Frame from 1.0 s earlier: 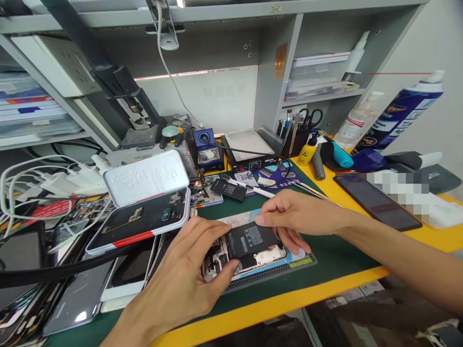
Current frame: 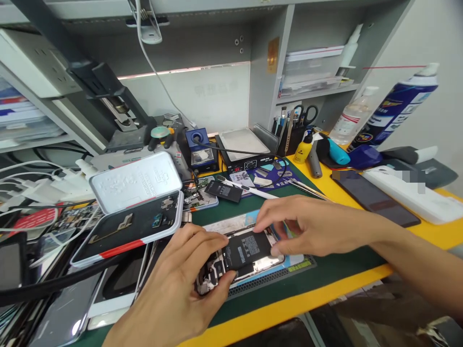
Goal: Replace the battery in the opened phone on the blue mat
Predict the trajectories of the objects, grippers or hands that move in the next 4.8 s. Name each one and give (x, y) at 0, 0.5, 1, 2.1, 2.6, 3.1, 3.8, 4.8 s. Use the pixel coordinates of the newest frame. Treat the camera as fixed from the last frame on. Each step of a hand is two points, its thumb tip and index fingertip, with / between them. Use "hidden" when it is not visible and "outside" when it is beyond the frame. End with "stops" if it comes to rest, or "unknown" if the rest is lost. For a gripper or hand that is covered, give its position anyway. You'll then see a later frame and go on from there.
black phone battery with printed label: (247, 249) (241, 250) (244, 251) (241, 252) (242, 251) (239, 251) (236, 252) (237, 255)
left hand: (224, 267)/(231, 246) (206, 266)/(225, 256) (204, 279)/(233, 266) (198, 268)/(220, 258) (207, 299)/(241, 279) (208, 303)/(242, 281) stops
right hand: (271, 256)/(254, 238) (269, 258)/(251, 243) (273, 259)/(249, 240) (278, 255)/(256, 237) (278, 254)/(260, 243) (270, 266)/(257, 276) (259, 261)/(261, 265) (261, 278)/(251, 265)

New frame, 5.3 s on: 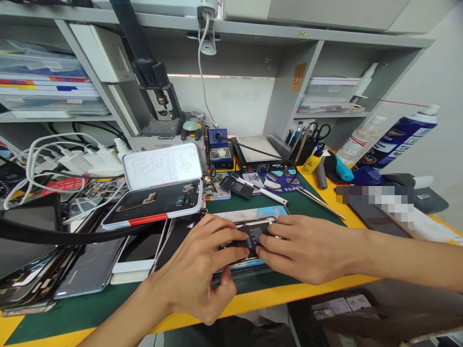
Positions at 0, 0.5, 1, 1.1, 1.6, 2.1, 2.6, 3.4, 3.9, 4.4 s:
black phone battery with printed label: (250, 239) (253, 239) (252, 221) (255, 221) (254, 225) stops
left hand: (227, 272)/(256, 259) (236, 257)/(250, 243) (244, 221)/(255, 218) (247, 219)/(258, 215) (248, 227)/(259, 221) (245, 232)/(257, 226) (244, 235)/(251, 221) (244, 244)/(259, 240) stops
right hand: (270, 261)/(262, 253) (270, 249)/(261, 236) (267, 219)/(255, 214) (267, 218)/(255, 209) (264, 219)/(266, 225) (264, 218)/(264, 227) (269, 221)/(264, 226) (270, 238)/(268, 236) (271, 234)/(270, 239) (268, 234)/(264, 231)

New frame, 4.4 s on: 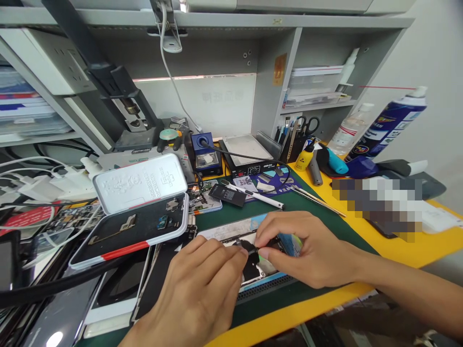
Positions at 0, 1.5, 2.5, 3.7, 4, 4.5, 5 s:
black phone battery with printed label: (247, 248) (247, 249) (248, 249) (250, 255) stops
left hand: (238, 269)/(251, 264) (238, 263)/(247, 259) (238, 260)/(247, 254) (241, 271)/(247, 273) (240, 273)/(246, 273) (241, 274)/(247, 268) (241, 273)/(247, 269)
right hand: (263, 253)/(258, 252) (257, 249)/(255, 246) (258, 247)/(252, 243) (267, 269)/(262, 273) (267, 265)/(265, 273) (266, 270)/(264, 275) (268, 270)/(267, 273)

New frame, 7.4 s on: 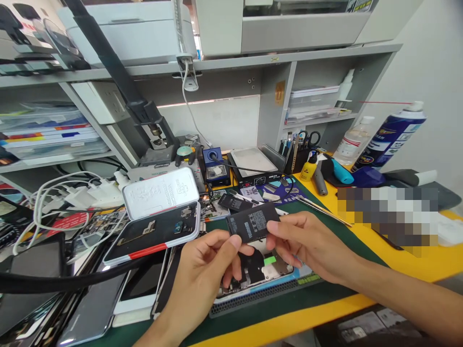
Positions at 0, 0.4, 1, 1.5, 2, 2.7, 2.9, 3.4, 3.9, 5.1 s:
black phone battery with printed label: (252, 224) (245, 229) (248, 231) (247, 231) (248, 233) (235, 225) (234, 226) (234, 226) (235, 229) hidden
left hand: (239, 238)/(246, 256) (239, 233)/(239, 249) (240, 236)/(240, 247) (240, 238)/(239, 251) (243, 242)/(244, 246) (231, 233)/(229, 241) (230, 234)/(228, 242) (229, 235)/(227, 248) (233, 236)/(232, 246) unknown
right hand: (267, 225)/(272, 251) (260, 250)/(255, 253) (257, 243)/(266, 265) (258, 242)/(266, 264) (256, 251)/(269, 268) (274, 260)/(260, 261) (282, 277)/(261, 277) (290, 277)/(277, 289) (271, 267)/(274, 275) (275, 241)/(269, 241)

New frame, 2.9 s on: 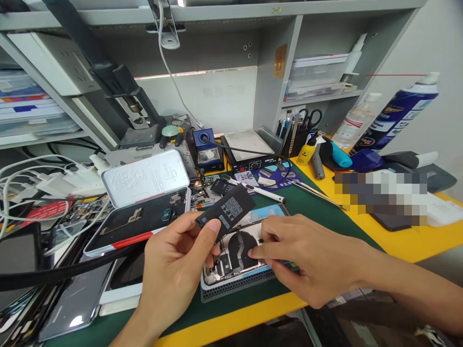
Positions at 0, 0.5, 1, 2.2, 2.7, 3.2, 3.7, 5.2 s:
black phone battery with printed label: (226, 212) (226, 213) (228, 216) hidden hidden (244, 224) (248, 218) (228, 215)
right hand: (277, 263)/(255, 262) (285, 262)/(271, 274) (265, 253)/(268, 261) (271, 227)/(264, 227) (273, 221)/(265, 220) (260, 218)/(261, 217) (264, 205)/(264, 208) (289, 242)/(267, 216)

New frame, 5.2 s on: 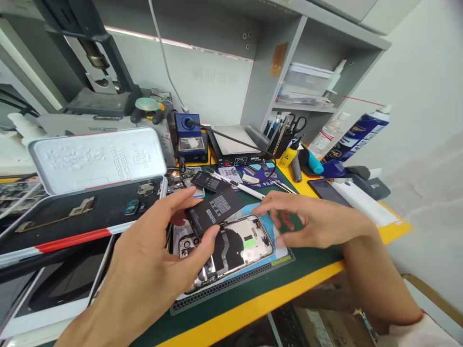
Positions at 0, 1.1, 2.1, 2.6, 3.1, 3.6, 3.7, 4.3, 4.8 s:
black phone battery with printed label: (214, 211) (215, 213) (232, 235) (232, 237) stops
opened phone chassis: (226, 252) (234, 261) (231, 249) stops
left hand: (210, 228)/(194, 187) (213, 224)/(195, 197) (223, 248)/(220, 221) (222, 252)/(221, 220) (220, 248)/(219, 216) (224, 248)/(218, 217) (225, 247)/(218, 218) (225, 250)/(220, 221) (225, 250)/(221, 220)
right hand: (274, 241)/(253, 214) (277, 287)/(262, 218) (258, 249)/(240, 217) (255, 256)/(243, 226) (248, 251)/(249, 247) (245, 250)/(249, 254) stops

